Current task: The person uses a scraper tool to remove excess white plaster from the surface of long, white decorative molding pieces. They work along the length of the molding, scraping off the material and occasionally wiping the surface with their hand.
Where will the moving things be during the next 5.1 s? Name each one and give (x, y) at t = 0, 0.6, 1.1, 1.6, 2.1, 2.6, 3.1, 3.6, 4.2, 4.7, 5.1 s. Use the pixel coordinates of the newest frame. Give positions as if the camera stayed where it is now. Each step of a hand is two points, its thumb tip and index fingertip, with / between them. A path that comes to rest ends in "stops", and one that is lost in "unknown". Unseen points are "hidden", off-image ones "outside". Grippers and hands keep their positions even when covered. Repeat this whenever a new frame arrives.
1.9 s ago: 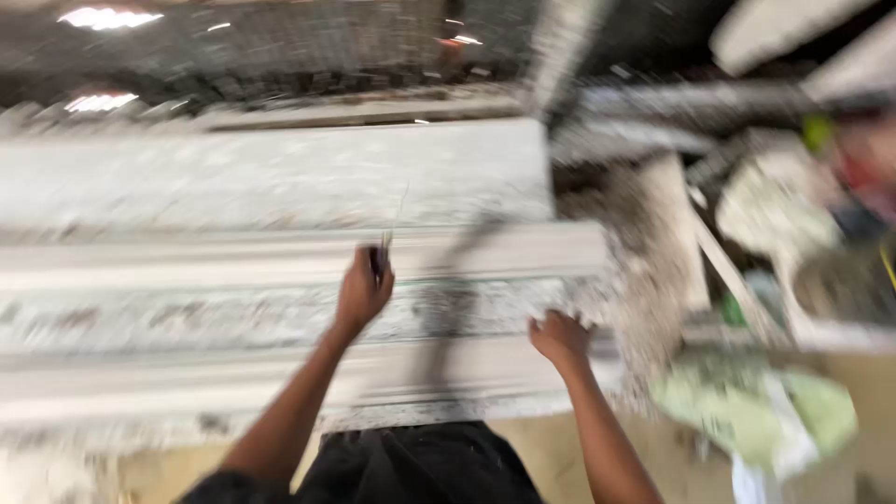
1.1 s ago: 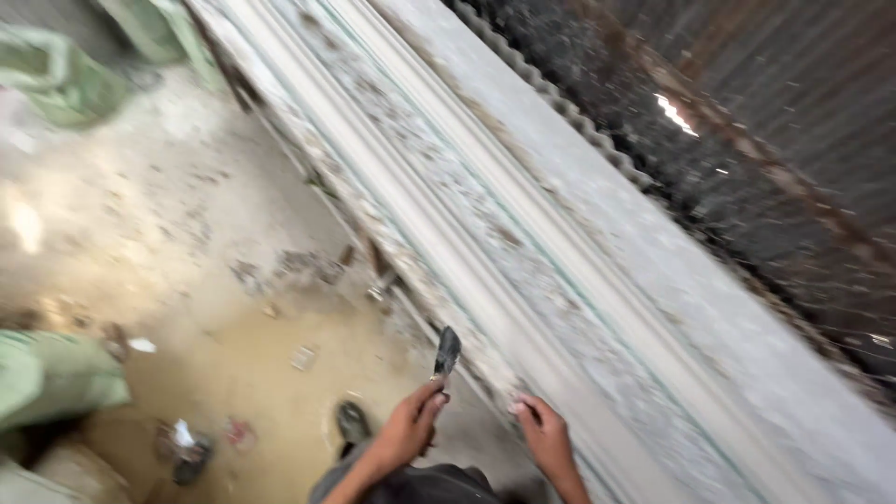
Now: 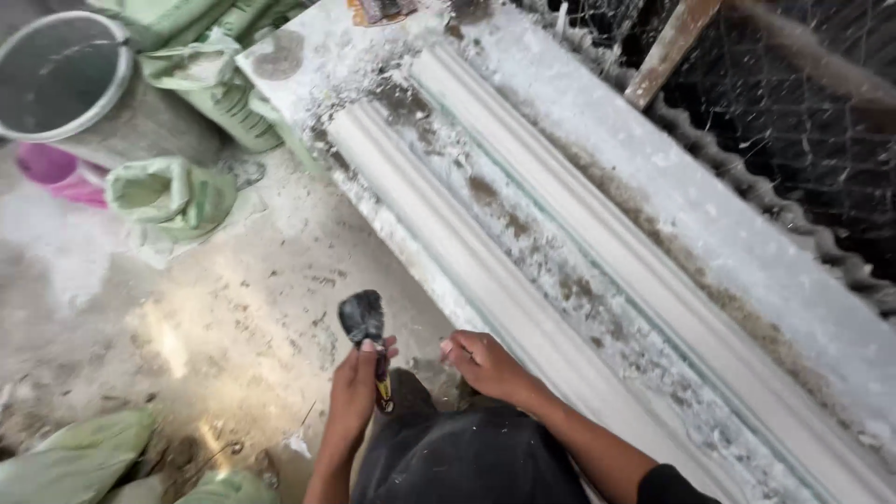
metal scraper with purple handle: (372, 343) (481, 114) (482, 68) (459, 41) (471, 37) (448, 0) (473, 46) (494, 87) (532, 119) (708, 293) (830, 420)
left hand: (369, 341)/(390, 339) (442, 107)/(446, 107) (455, 68)/(468, 50) (437, 45)/(441, 40) (472, 37)/(483, 52) outside/(452, 4) (459, 35)/(470, 39) (477, 67)/(499, 79) (522, 107)/(533, 113) (694, 275)/(696, 279) (813, 396)/(814, 397)
right hand: (445, 348)/(448, 360) (479, 128)/(492, 113) (482, 73)/(493, 68) (464, 45)/(465, 38) (460, 56)/(483, 40) (520, 195)/(539, 192) (567, 271)/(616, 305) (566, 267)/(615, 310) (568, 264)/(616, 302) (593, 313)/(628, 318) outside

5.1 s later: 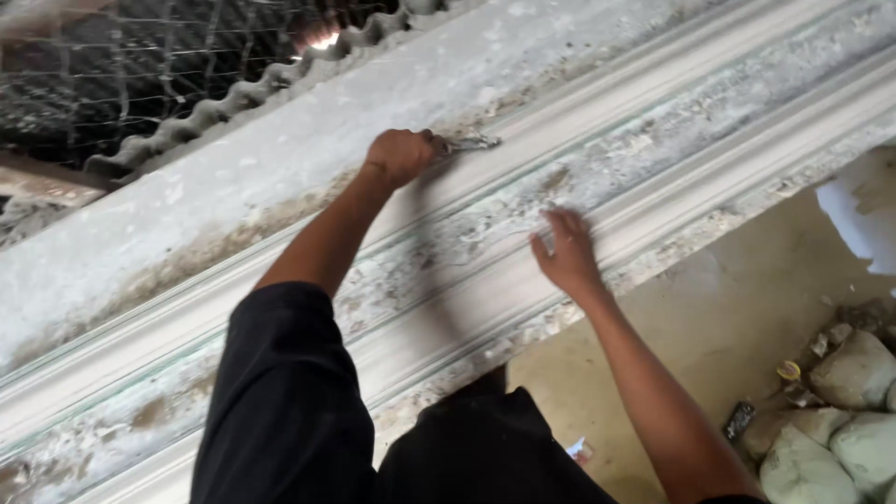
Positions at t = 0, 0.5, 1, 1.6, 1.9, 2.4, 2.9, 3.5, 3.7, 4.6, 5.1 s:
metal scraper with purple handle: (449, 146) (606, 63) outside outside outside outside outside (819, 297) (777, 430) outside outside
left hand: (424, 154)/(429, 148) (582, 71)/(590, 69) outside outside outside outside outside (844, 299)/(811, 295) (808, 420)/(795, 413) outside outside
right hand: (532, 235)/(541, 209) (693, 134)/(702, 112) (858, 46)/(860, 27) outside outside outside outside (763, 186)/(747, 185) (749, 315)/(729, 314) (429, 414)/(439, 409) (291, 343)/(301, 337)

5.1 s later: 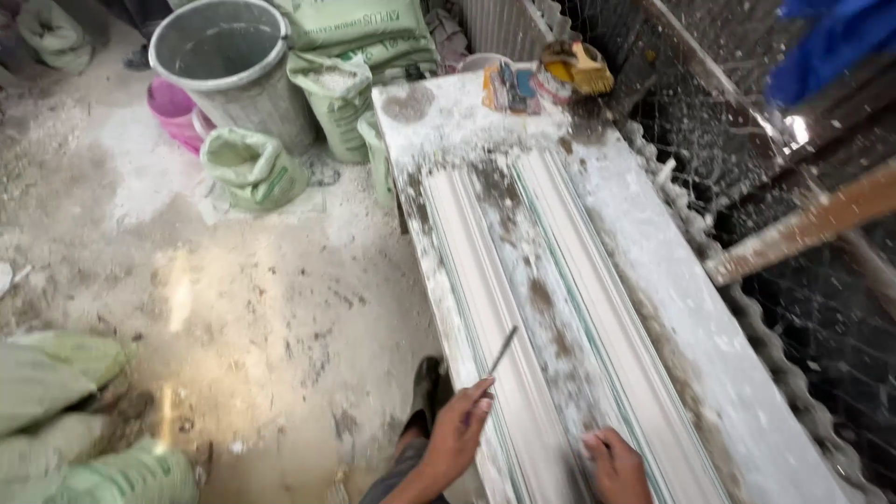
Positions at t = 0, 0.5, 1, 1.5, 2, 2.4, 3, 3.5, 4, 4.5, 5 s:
metal scraper with purple handle: (490, 375) (472, 207) (476, 218) (530, 196) (547, 206) (543, 197) (545, 211) (527, 188) (516, 234) (524, 205) (522, 164)
left hand: (487, 403)/(489, 387) (476, 219)/(469, 202) (481, 227)/(475, 213) (538, 215)/(524, 195) (560, 223)/(537, 208) (557, 215)/(535, 199) (555, 229)/(535, 210) (540, 222)/(521, 203) (521, 252)/(515, 225) (505, 213)/(515, 198) (507, 158)/(523, 165)
right hand: (592, 440)/(590, 444) (583, 352)/(582, 361) (566, 283)/(566, 294) (563, 268)/(600, 250) (566, 271)/(610, 251) (563, 269)/(615, 253) (563, 274)/(612, 252) (556, 272)/(608, 256) (560, 364)/(601, 363) (547, 380)/(580, 394) (537, 346)/(578, 387)

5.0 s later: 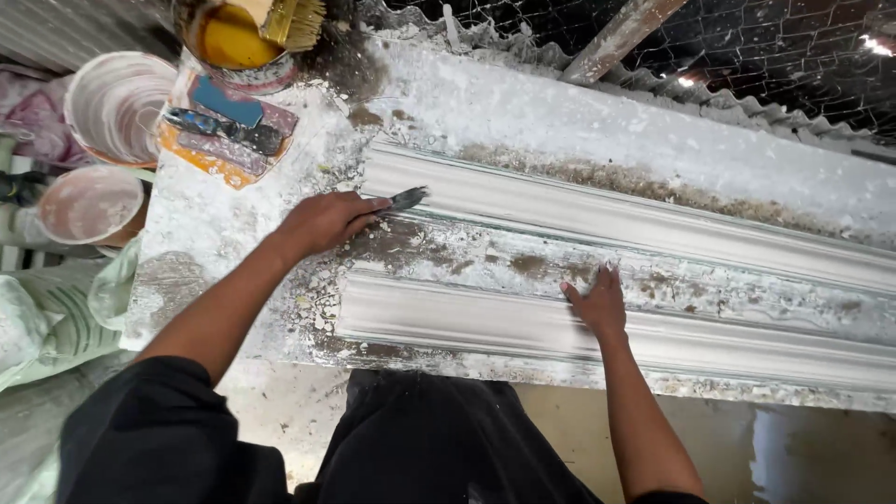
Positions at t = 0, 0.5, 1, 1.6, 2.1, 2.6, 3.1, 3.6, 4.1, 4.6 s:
metal scraper with purple handle: (386, 206) (403, 201) (477, 215) (584, 239) (702, 258) (848, 284) outside outside outside outside
left hand: (370, 222)/(385, 204) (385, 215)/(400, 212) (465, 226)/(471, 227) (572, 253)/(581, 251) (694, 269)/(695, 267) (840, 290)/(837, 289) outside outside outside outside
right hand: (561, 286)/(604, 267) (565, 283)/(606, 267) (567, 283)/(608, 266) (566, 286)/(606, 270) (668, 319)/(683, 304) (843, 392)/(853, 382) outside outside outside outside

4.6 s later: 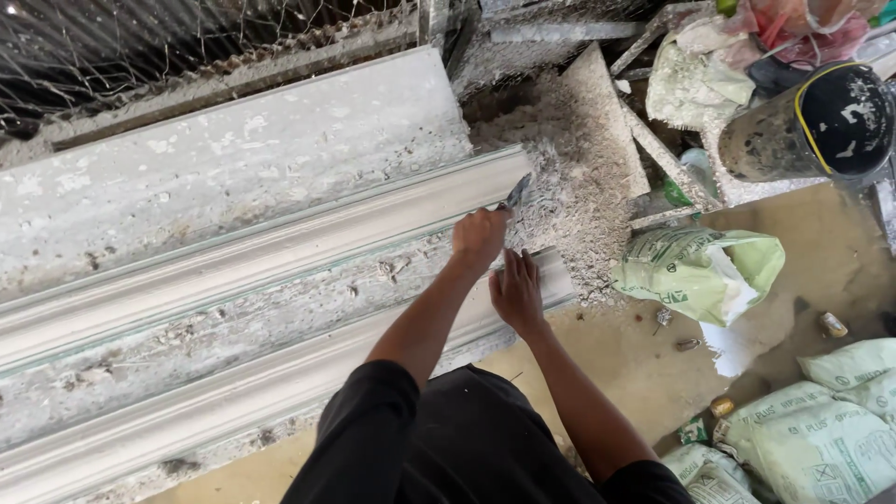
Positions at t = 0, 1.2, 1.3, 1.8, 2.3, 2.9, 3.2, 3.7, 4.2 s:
metal scraper with purple handle: (507, 204) (296, 241) (241, 369) outside outside outside outside outside outside
left hand: (502, 221)/(510, 218) (307, 270)/(287, 254) (263, 382)/(244, 376) outside outside outside outside outside outside
right hand: (494, 273)/(509, 248) (439, 260)/(437, 239) (390, 273)/(383, 253) (185, 472)/(182, 462) outside outside outside outside outside

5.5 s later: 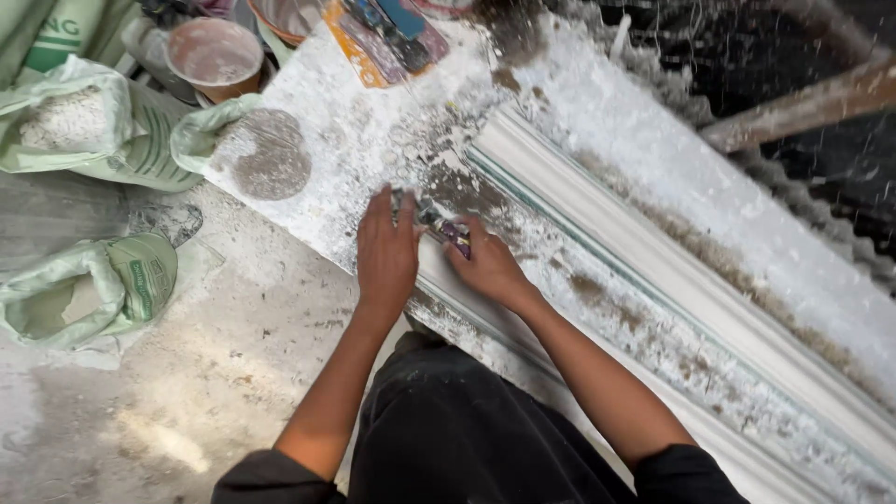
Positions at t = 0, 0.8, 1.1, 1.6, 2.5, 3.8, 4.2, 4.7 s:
metal scraper with purple handle: (440, 227) (498, 279) (489, 277) (559, 323) (757, 459) outside outside outside
left hand: (418, 224)/(407, 191) (480, 286)/(476, 266) (468, 272)/(482, 262) (542, 311)/(555, 314) (747, 448)/(745, 441) outside outside outside
right hand: (446, 246)/(459, 221) (576, 421)/(605, 418) (575, 409)/(620, 437) (570, 406)/(615, 437) (680, 500)/(698, 491) outside outside outside

